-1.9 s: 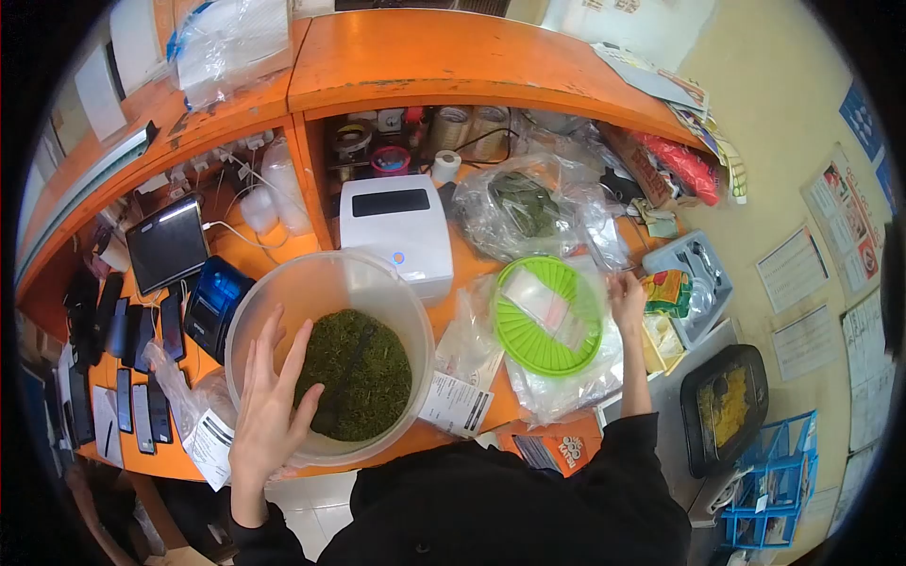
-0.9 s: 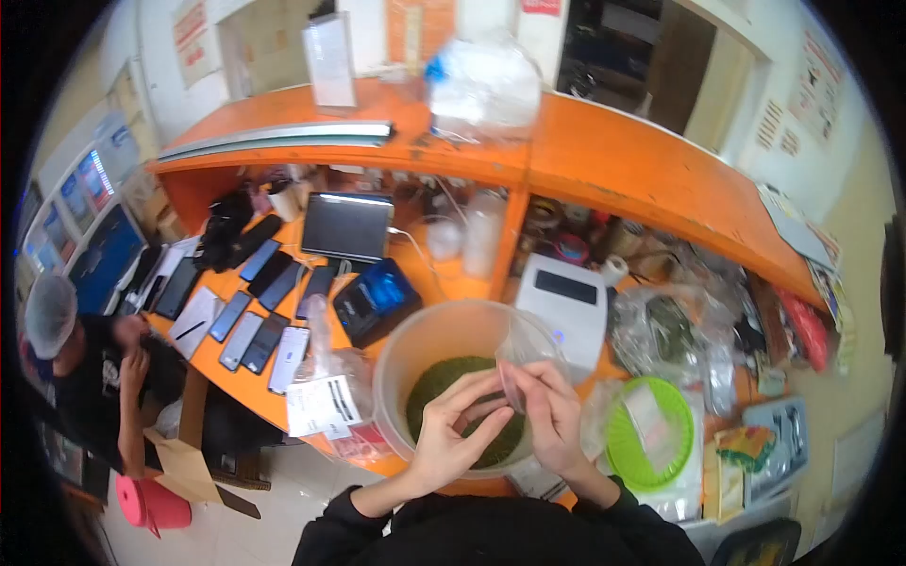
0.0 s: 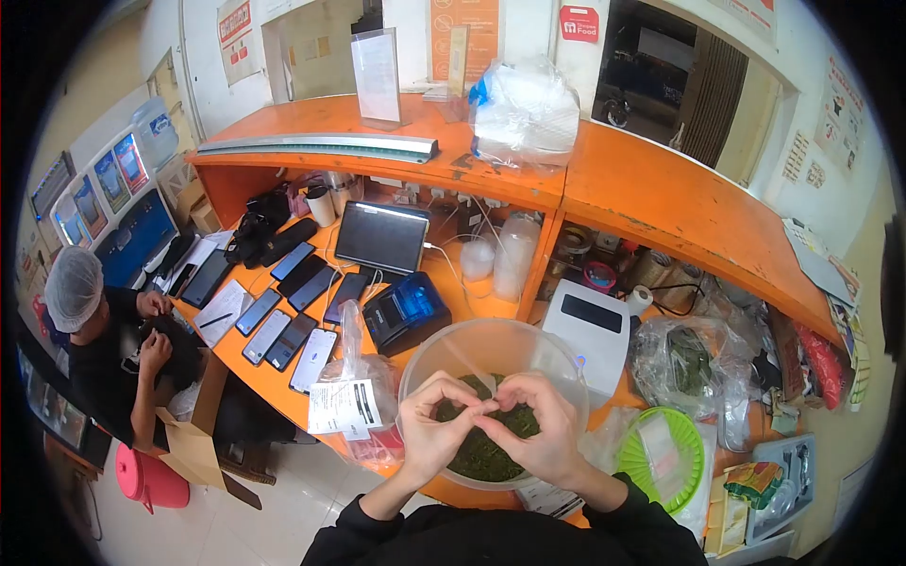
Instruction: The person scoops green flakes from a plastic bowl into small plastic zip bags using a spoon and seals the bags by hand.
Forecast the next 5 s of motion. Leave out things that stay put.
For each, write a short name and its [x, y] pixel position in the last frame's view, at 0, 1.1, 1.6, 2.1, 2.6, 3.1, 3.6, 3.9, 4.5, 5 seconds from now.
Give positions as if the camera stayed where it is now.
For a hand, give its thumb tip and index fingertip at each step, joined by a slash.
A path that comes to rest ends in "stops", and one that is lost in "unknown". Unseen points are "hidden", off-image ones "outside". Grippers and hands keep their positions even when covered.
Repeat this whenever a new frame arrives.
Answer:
black measuring spoon: hidden [481, 387] [480, 420] [479, 446] [478, 468] [508, 455] [507, 441] [517, 385] [532, 350] [535, 352]
small clear zip bag: [478, 389] [486, 399] [410, 394] [370, 397] [372, 394] [343, 401] [335, 398] [378, 377] [479, 364] [473, 379]
left hand: [487, 406]/[477, 405] [483, 419]/[488, 362] [432, 426]/[399, 353] [375, 421]/[349, 359] [379, 415]/[351, 358] [350, 424]/[318, 364] [352, 420]/[322, 361] [406, 392]/[384, 343] [500, 382]/[499, 340] [491, 406]/[471, 324]
right hand: [482, 421]/[495, 392] [489, 405]/[488, 380] [492, 426]/[487, 424] [494, 426]/[491, 425] [496, 447]/[497, 448] [517, 427]/[510, 439] [516, 416]/[508, 426] [534, 359]/[519, 371] [557, 348]/[541, 335] [556, 359]/[534, 335]

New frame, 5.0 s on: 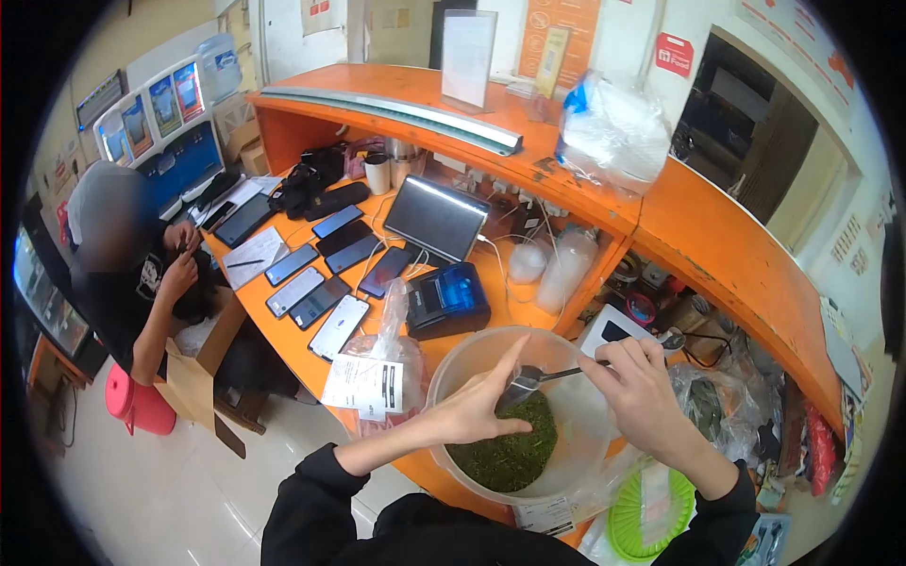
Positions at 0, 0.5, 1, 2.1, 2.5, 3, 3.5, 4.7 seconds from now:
black measuring spoon: [569, 372] [558, 400] [518, 422] stops
small clear zip bag: [515, 391] [488, 389] [504, 393] [532, 420] [555, 419] [705, 481] hidden hidden
small clear zip bag: hidden hidden hidden hidden hidden hidden [663, 517] [701, 493]
left hand: [525, 421]/[527, 335] [492, 398]/[509, 356] [519, 392]/[524, 390] [524, 406]/[531, 402] [535, 416]/[543, 395] [489, 400]/[488, 398] [503, 427]/[547, 394] [507, 435]/[529, 393]
right hand: [606, 390]/[592, 362] [587, 397]/[571, 386] [538, 383]/[533, 375] [546, 413]/[549, 405] [585, 413]/[580, 409] [697, 481]/[717, 471] [680, 507]/[684, 506] [697, 503]/[715, 488]

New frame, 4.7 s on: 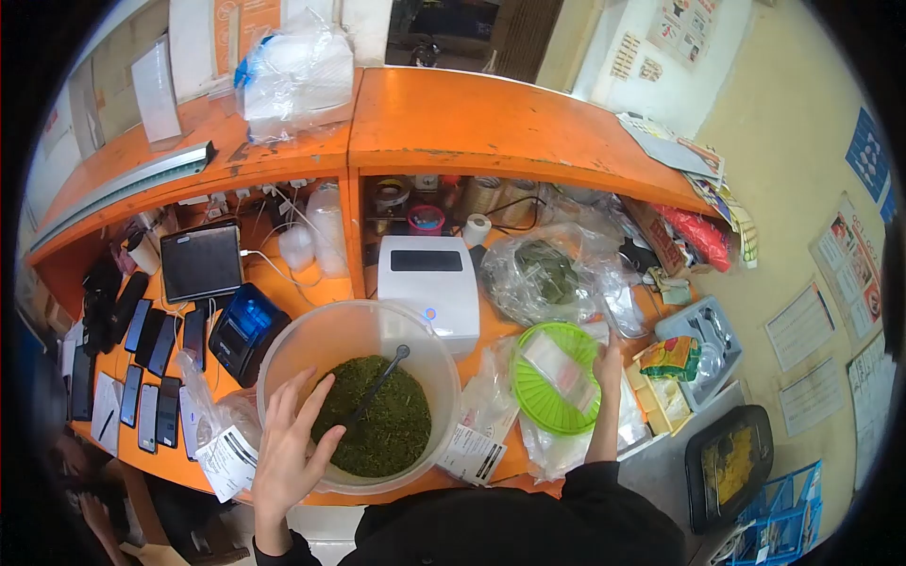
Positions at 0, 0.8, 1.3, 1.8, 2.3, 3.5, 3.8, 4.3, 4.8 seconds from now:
black measuring spoon: [379, 385] [379, 385] hidden hidden hidden [379, 417] [392, 415] [391, 419] [369, 400]
small clear zip bag: [600, 337] [297, 396] [332, 392] [327, 380] [311, 400] [231, 458] [234, 458] [242, 455] [240, 447]
left hand: [339, 433]/[326, 383] [301, 412]/[292, 421] [347, 405]/[328, 412] [333, 391]/[318, 396] [334, 411]/[296, 358] [240, 478]/[205, 433] [240, 480]/[208, 434] [252, 480]/[215, 425] [259, 464]/[215, 410]
right hand: [604, 347]/[610, 325] [368, 370]/[361, 365] [345, 404]/[335, 394] [351, 383]/[337, 371] [321, 384]/[314, 361] [389, 398]/[383, 415] [398, 396]/[389, 414] [405, 395]/[390, 413] [387, 380]/[369, 395]

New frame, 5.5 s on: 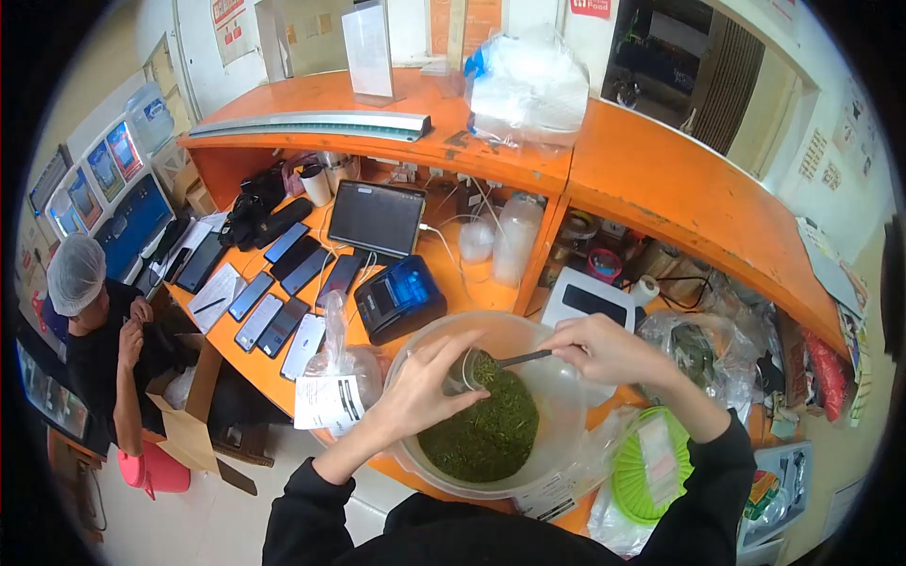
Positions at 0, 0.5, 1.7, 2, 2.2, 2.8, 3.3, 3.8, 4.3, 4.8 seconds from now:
black measuring spoon: [532, 355] [527, 361] [566, 341] [502, 411] stops
small clear zip bag: [469, 374] [468, 381] [450, 379] [459, 374] [455, 381] [471, 403] [471, 401] [499, 413] [487, 416] [707, 359]
left hand: [484, 393]/[484, 329] [488, 397]/[492, 338] [455, 407]/[454, 387] [475, 395]/[477, 373] [469, 386]/[476, 366] [461, 394]/[469, 384] [455, 389]/[469, 387] [487, 405]/[491, 397] [477, 409]/[482, 406] [466, 399]/[471, 379]
right hand: [559, 356]/[541, 349] [546, 380]/[532, 363] [604, 349]/[583, 336] [488, 374]/[480, 361] [488, 376]/[479, 369] [484, 394]/[480, 388] [501, 395]/[499, 393] [514, 413]/[510, 401] [496, 412]/[497, 404] [726, 362]/[726, 352]

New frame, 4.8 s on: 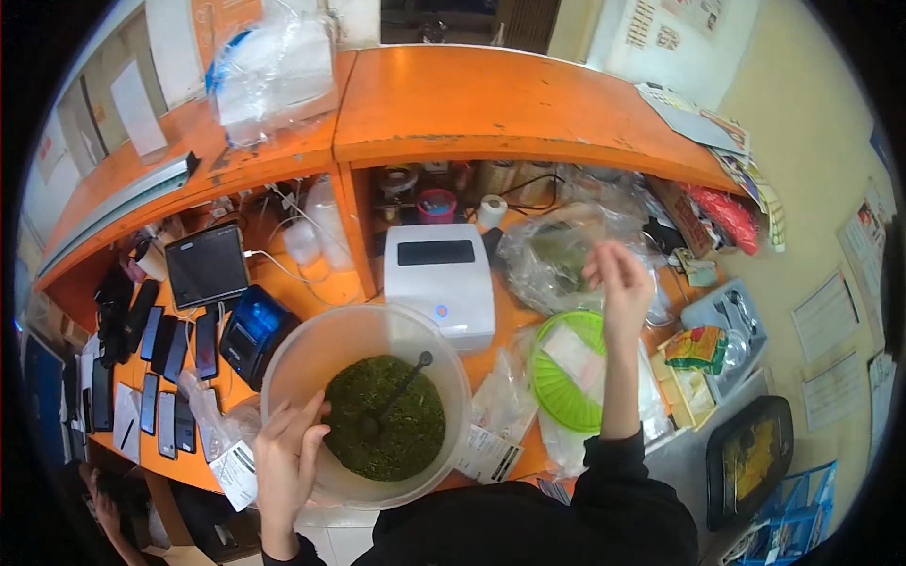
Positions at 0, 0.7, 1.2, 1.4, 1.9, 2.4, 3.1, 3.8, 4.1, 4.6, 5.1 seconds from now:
black measuring spoon: [398, 392] [398, 392] [398, 392] [398, 392] [398, 392] hidden hidden [387, 393] [429, 427] [391, 416] [401, 429]
small clear zip bag: hidden [620, 367] [343, 448] [337, 453] [318, 422] [267, 414] [307, 423] [236, 485] [248, 488] [239, 494] [242, 499]
left hand: [322, 423]/[320, 400] [351, 424]/[346, 379] [345, 444]/[327, 400] [338, 450]/[326, 411] [315, 443]/[319, 431] [318, 438]/[313, 436] [323, 441]/[286, 409] [233, 512]/[214, 443] [224, 505]/[229, 443] [214, 514]/[207, 454] [215, 526]/[202, 456]
right hand: [596, 255]/[591, 243] [626, 361]/[632, 359] [359, 424]/[331, 430] [335, 433]/[305, 438] [330, 390]/[289, 379] [307, 437]/[304, 426] [322, 419]/[303, 401] [395, 392]/[389, 388] [444, 424]/[448, 421] [393, 404]/[389, 417] [401, 410]/[399, 424]

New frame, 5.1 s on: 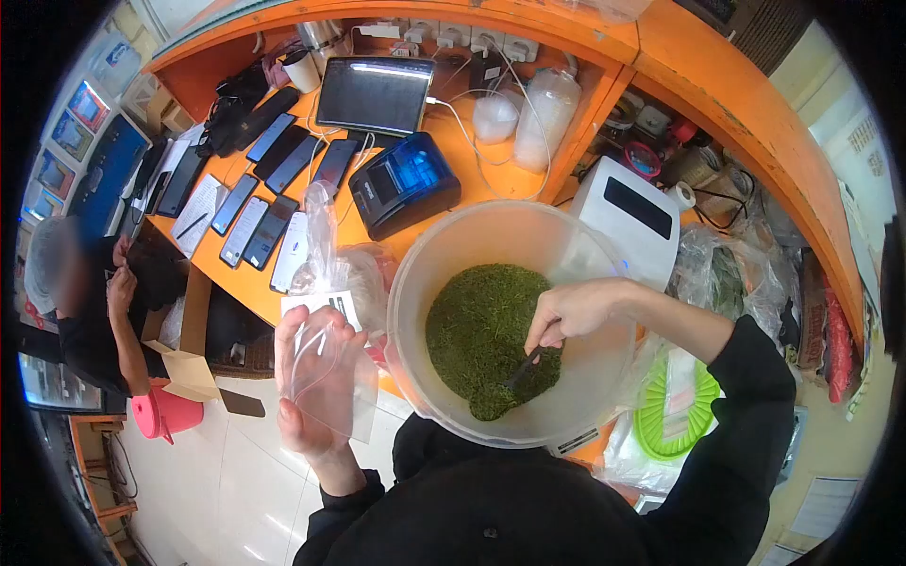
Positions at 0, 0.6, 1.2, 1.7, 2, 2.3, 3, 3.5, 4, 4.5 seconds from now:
black measuring spoon: [528, 362] [547, 260] [573, 250] [575, 258] [553, 257] [606, 244] [508, 332] stops
small clear zip bag: [334, 382] [415, 329] [509, 291] [493, 326] [491, 311] [455, 316] [494, 327] [523, 361] [736, 287] hidden
left hand: [277, 410]/[297, 301] [445, 353]/[405, 280] [529, 307]/[538, 245] [523, 310]/[530, 227] [510, 348]/[521, 246] [472, 350]/[494, 283] [488, 311]/[496, 296] [510, 338]/[522, 332] [503, 345]/[516, 286] [499, 339]/[544, 312]
right hand: [548, 347]/[534, 358] [593, 255]/[565, 257] [637, 273]/[615, 258] [645, 312]/[631, 284] [642, 313]/[618, 291] [699, 289]/[679, 276] [539, 319]/[535, 307] [544, 347]/[538, 339] [779, 284]/[765, 275] [691, 395]/[716, 394]

